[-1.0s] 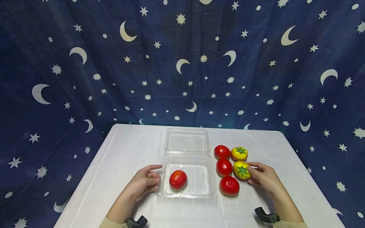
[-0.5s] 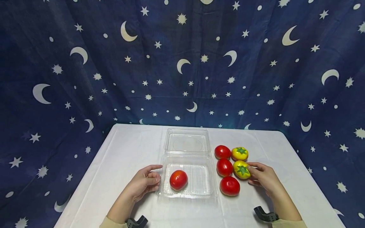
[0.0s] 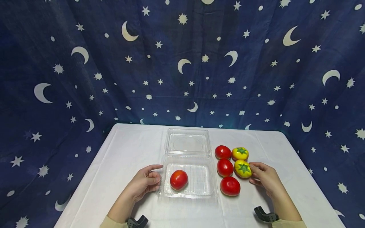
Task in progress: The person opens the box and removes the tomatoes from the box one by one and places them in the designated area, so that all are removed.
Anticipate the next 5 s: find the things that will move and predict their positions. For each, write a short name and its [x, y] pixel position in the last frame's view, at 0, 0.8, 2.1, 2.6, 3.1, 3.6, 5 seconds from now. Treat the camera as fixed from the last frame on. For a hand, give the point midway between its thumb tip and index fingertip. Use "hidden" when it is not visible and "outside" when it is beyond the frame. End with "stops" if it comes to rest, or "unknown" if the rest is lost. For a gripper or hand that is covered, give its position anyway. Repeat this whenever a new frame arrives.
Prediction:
right hand: [251, 165] [259, 164] [242, 163] [227, 166] [214, 170] [205, 172] [187, 177]

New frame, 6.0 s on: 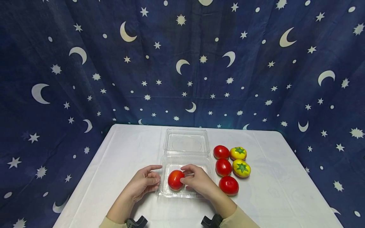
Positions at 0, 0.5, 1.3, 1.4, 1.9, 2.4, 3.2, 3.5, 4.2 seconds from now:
red tomato: [176, 180] [174, 180] [172, 184] [172, 184] [173, 183] [173, 180] [176, 176] [180, 174] [189, 171]
right hand: [181, 177] [178, 177] [176, 181] [176, 180] [176, 180] [177, 177] [181, 173] [184, 171] [195, 168]

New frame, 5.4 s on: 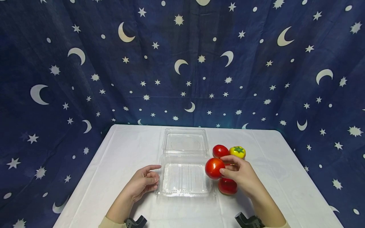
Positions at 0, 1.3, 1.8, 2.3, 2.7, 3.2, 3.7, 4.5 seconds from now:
red tomato: [215, 168] [241, 174] [247, 177] [248, 181] [248, 183] stops
right hand: [222, 166] [248, 171] [254, 175] [256, 179] [255, 181] stops

